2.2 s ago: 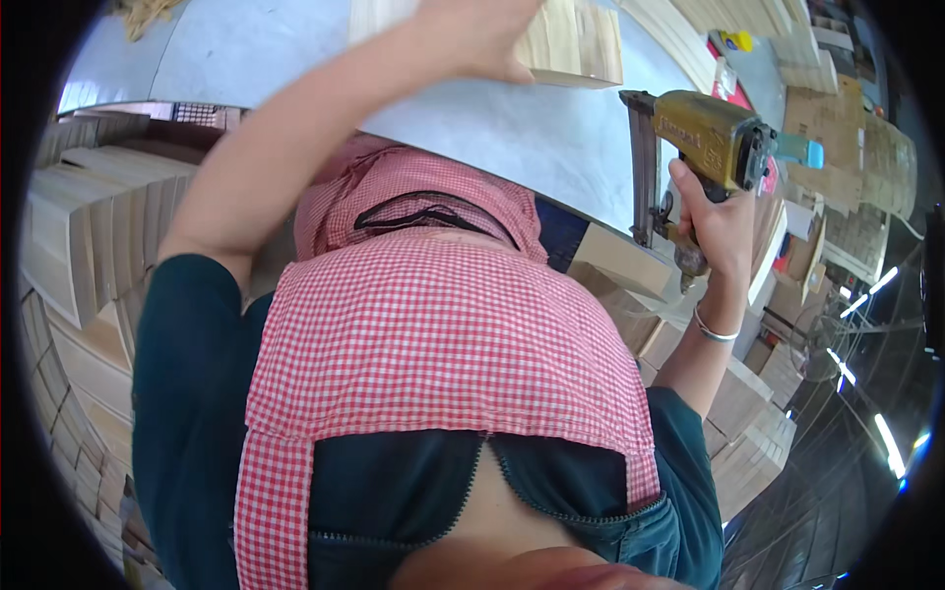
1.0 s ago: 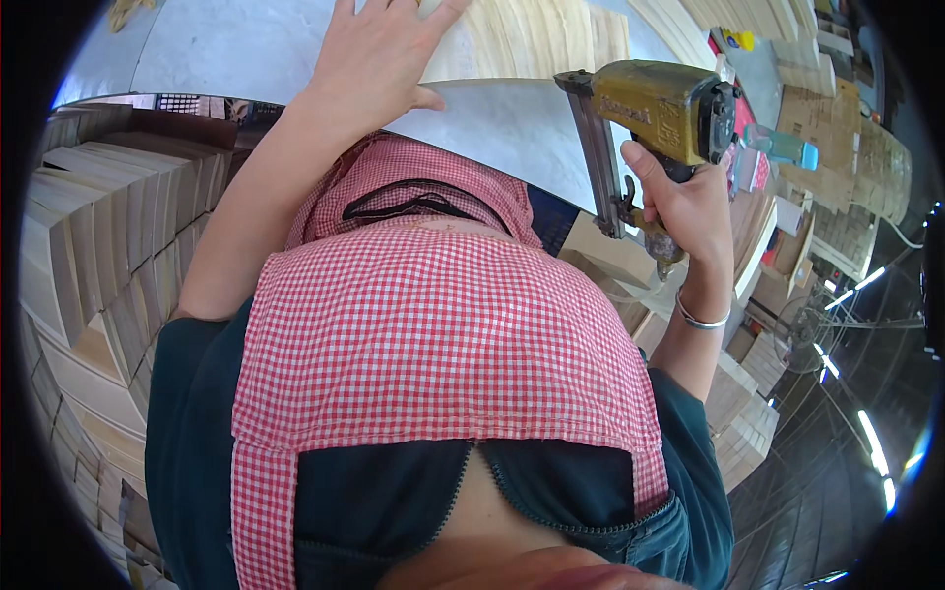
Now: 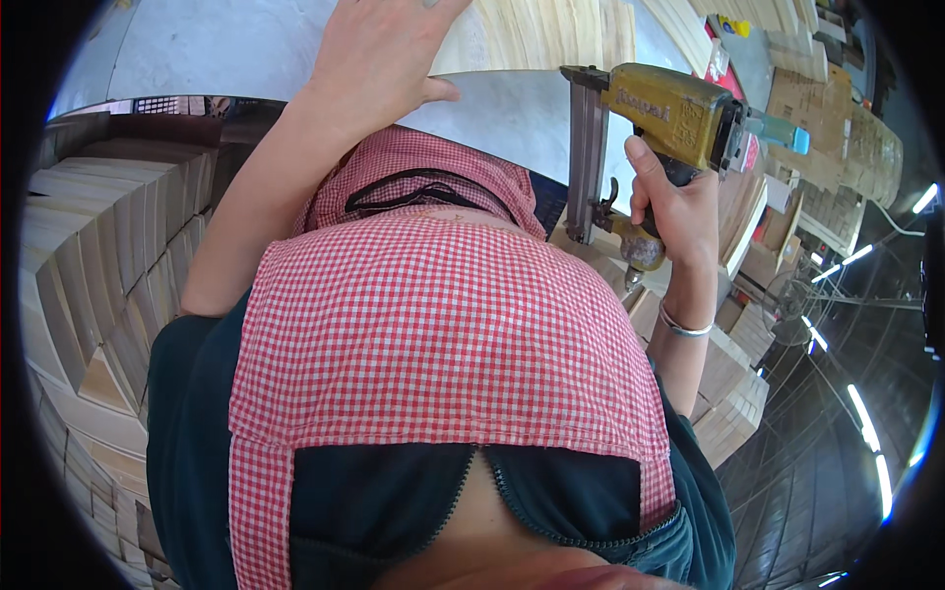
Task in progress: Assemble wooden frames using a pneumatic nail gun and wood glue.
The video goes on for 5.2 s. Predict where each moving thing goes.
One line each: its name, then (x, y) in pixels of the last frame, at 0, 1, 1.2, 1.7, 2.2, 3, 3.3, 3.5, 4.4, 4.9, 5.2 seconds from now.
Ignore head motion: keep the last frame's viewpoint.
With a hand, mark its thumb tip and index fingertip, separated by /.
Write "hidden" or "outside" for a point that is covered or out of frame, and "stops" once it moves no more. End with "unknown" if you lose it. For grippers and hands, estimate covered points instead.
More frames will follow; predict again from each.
gold pneumatic nail gun: (657, 142) (665, 117) (646, 107) (479, 49) (440, 41) (630, 67) (726, 147) (718, 159) (699, 172) stops
wooden box with bottom panel: (509, 32) (559, 4) outside (465, 9) (451, 12) (488, 18) outside outside hidden (112, 446) (63, 424)
left hand: (450, 96)/outside (476, 77)/outside (474, 68)/outside (419, 80)/outside (414, 83)/outside (409, 74)/outside (259, 64)/(313, 72) (250, 99)/(320, 122) (90, 447)/(77, 410) (82, 368)/(86, 369) unknown
right hand: (633, 144)/(638, 151) (613, 160)/(630, 134) (602, 153)/(622, 125) (521, 96)/(552, 65) (505, 91)/(538, 74) (633, 84)/(650, 89) (705, 155)/(718, 152) (699, 165)/(716, 162) (690, 67)/(695, 63) (634, 54)/(642, 41) (652, 25)/(668, 5)

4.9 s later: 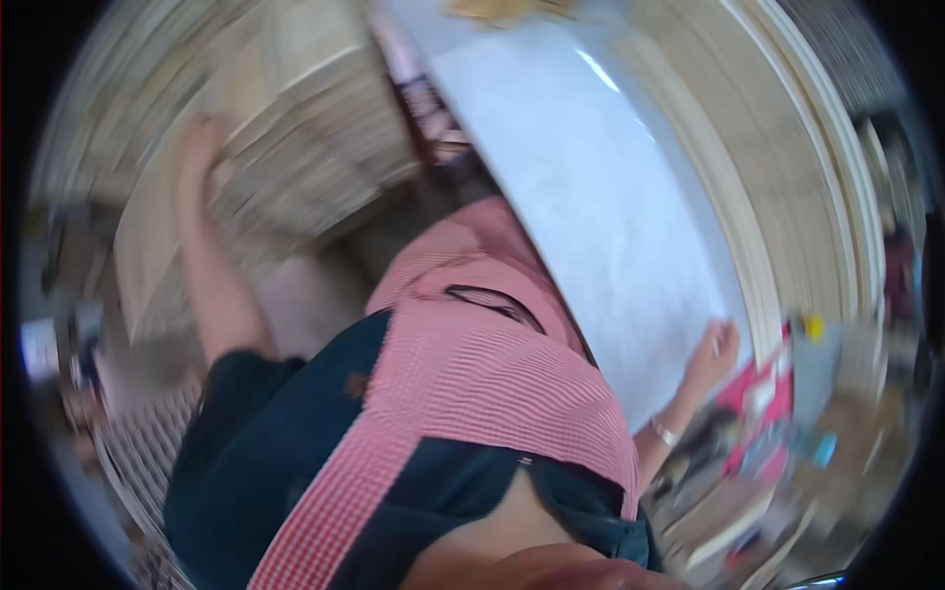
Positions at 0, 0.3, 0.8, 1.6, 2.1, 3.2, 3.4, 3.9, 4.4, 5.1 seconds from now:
wooden box with bottom panel: (199, 147) (249, 77) hidden hidden hidden hidden hidden hidden hidden hidden
foldable wooden frame strip: (716, 184) (743, 209) (724, 227) (748, 240) (738, 241) (682, 243) (678, 242) (677, 237) stops
left hand: (260, 108)/(252, 115) (258, 51)/(226, 42) (596, 82)/(644, 66) (586, 107)/(576, 97) (609, 126)/(643, 134) (641, 163)/(660, 161) (642, 173)/(664, 167) (622, 200)/(646, 176) (601, 202)/(656, 166) (592, 195)/(643, 145)
right hand: (715, 325)/(727, 320) (743, 317)/(763, 304) (726, 330)/(732, 326) (706, 348)/(714, 348) (702, 331)/(726, 319) (723, 329)/(717, 322) (718, 323)/(713, 319) (721, 320)/(709, 319) (717, 318)/(706, 315) (700, 315)/(741, 290)

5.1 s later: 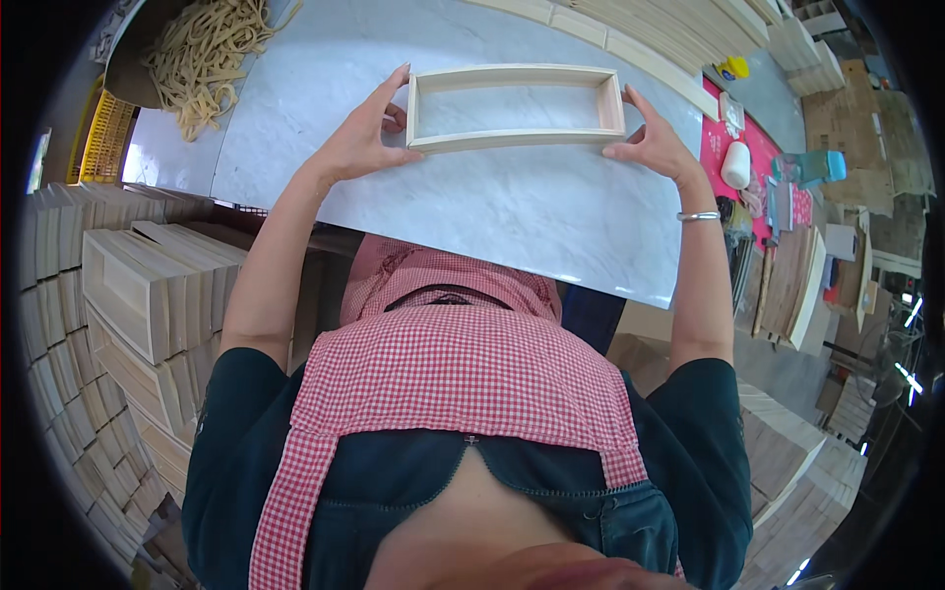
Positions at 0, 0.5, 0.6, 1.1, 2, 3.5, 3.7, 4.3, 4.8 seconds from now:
foldable wooden frame strip: (514, 108) (505, 110) (501, 113) (526, 120) (547, 151) (534, 150) stops
tan rubber band: hidden hidden hidden hidden hidden (499, 236) (501, 235) (536, 128) (525, 175)
left hand: (413, 154)/(409, 70) (405, 155)/(400, 73) (402, 153)/(398, 71) (418, 128)/(422, 90) (389, 114)/(394, 50) (469, 230)/(461, 235) (454, 237)/(437, 212) (423, 155)/(404, 126) (430, 166)/(407, 163)
right hand: (608, 146)/(626, 89) (603, 154)/(607, 79) (601, 157)/(605, 82) (631, 145)/(621, 126) (623, 221)/(649, 152) (531, 270)/(544, 269) (556, 285)/(576, 280) (621, 211)/(649, 186) (621, 210)/(644, 228)

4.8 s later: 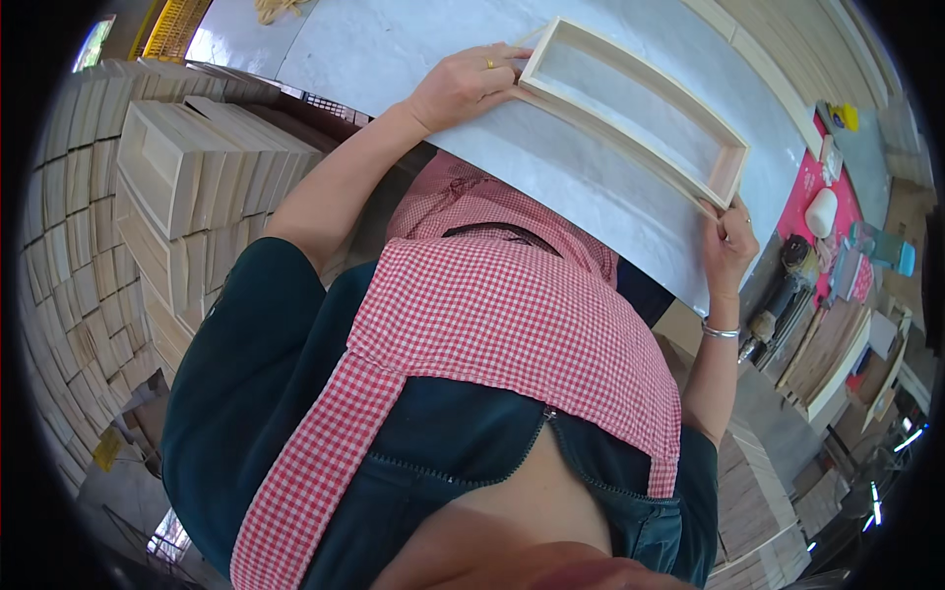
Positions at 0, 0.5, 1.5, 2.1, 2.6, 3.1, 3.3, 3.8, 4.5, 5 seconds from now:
foldable wooden frame strip: (638, 109) (639, 111) (644, 108) (621, 101) (641, 123) (647, 124) (619, 102) (572, 99) (546, 114) (546, 84)
tan rubber band: (620, 139) (625, 135) (665, 159) (609, 81) (624, 76) (627, 83) (603, 69) (581, 93) (556, 110) (560, 83)
small jar of wood filler: (834, 115) (834, 115) (834, 115) (834, 115) (834, 115) (834, 115) (834, 115) (834, 115) (832, 109) (795, 195)
yellow outer jar lid: (849, 117) (849, 117) (849, 117) (849, 117) (849, 117) (849, 117) (849, 117) (849, 117) (843, 109) (809, 194)
left hand: (522, 99)/(498, 89) (515, 75)/(525, 61) (552, 62)/(548, 64) (557, 67)/(577, 16) (588, 101)/(607, 19) (600, 99)/(618, 18) (536, 32)/outside (459, 11)/(481, 16) (454, 12)/(476, 21) (459, 12)/(454, 9)
right hand: (703, 210)/(721, 237) (724, 203)/(727, 191) (545, 95)/(575, 90) (625, 93)/(633, 107) (641, 86)/(645, 109) (652, 94)/(648, 107) (686, 66)/(678, 65) (822, 166)/(823, 169) (823, 100)/(844, 106) (774, 187)/(807, 176)

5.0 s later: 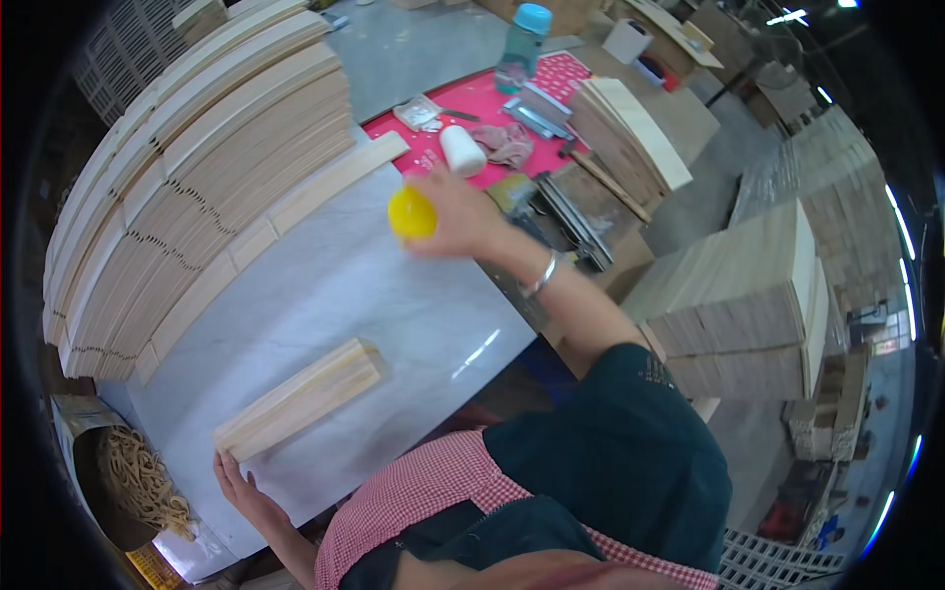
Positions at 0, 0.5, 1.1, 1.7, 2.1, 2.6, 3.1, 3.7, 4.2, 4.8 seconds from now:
small jar of wood filler: (419, 218) (446, 354) (449, 373) (449, 363) (447, 364) (450, 370) (452, 370) (462, 381) (457, 387) (454, 399)
yellow outer jar lid: (412, 212) (445, 349) (452, 373) (448, 360) (446, 359) (448, 365) (452, 358) (463, 369) (466, 371) (459, 386)
left hand: (227, 456)/(224, 445) (445, 409)/(412, 359) (469, 383)/(428, 335) (467, 377)/(431, 329) (469, 373)/(433, 326) (472, 372)/(437, 327) (481, 377)/(450, 338) (485, 369)/(454, 336) (488, 367)/(456, 329) (491, 367)/(436, 317)
right hand: (414, 234)/(413, 181) (443, 362)/(444, 315) (443, 386)/(442, 330) (437, 380)/(443, 324) (441, 376)/(447, 325) (447, 377)/(449, 332) (460, 376)/(465, 322) (476, 377)/(478, 324) (481, 376)/(476, 328) (483, 377)/(447, 351)

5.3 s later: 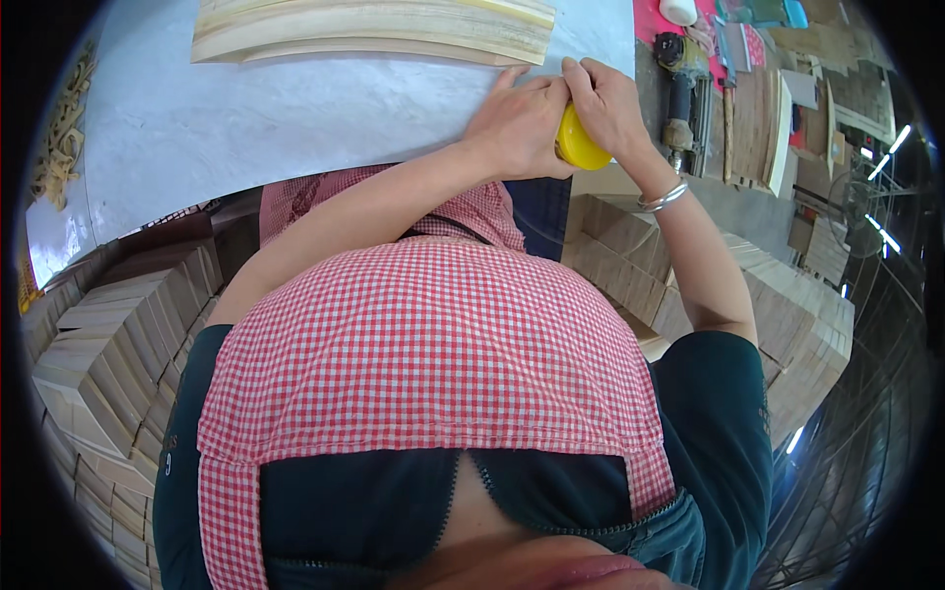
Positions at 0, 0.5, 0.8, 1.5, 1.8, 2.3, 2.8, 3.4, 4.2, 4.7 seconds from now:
small jar of wood filler: (573, 139) (573, 142) (571, 143) (573, 146) (569, 131) (572, 126) (576, 123) (578, 125) (590, 128) (537, 137)
yellow outer jar lid: (585, 137) (587, 144) (588, 146) (600, 140) (683, 100) (612, 69) stops
yellow inner jar lid: hidden hidden hidden (581, 145) (586, 127) (586, 121) (630, 103) (609, 66) stops
left hand: (568, 153)/(569, 94) (568, 154)/(570, 101) (572, 160)/(578, 110) (564, 161)/(577, 106) (567, 156)/(573, 94) (566, 150)/(570, 85) (565, 151)/(569, 88) (569, 150)/(573, 78) (578, 146)/(579, 81) (474, 128)/(476, 114)
right hand: (565, 72)/(577, 93) (568, 69)/(579, 99) (571, 78)/(588, 110) (589, 109)/(618, 144) (686, 85)/(693, 119) (618, 110)/(622, 112) (647, 114)/(653, 122) (622, 131)/(619, 107) (605, 114)/(597, 78) outside

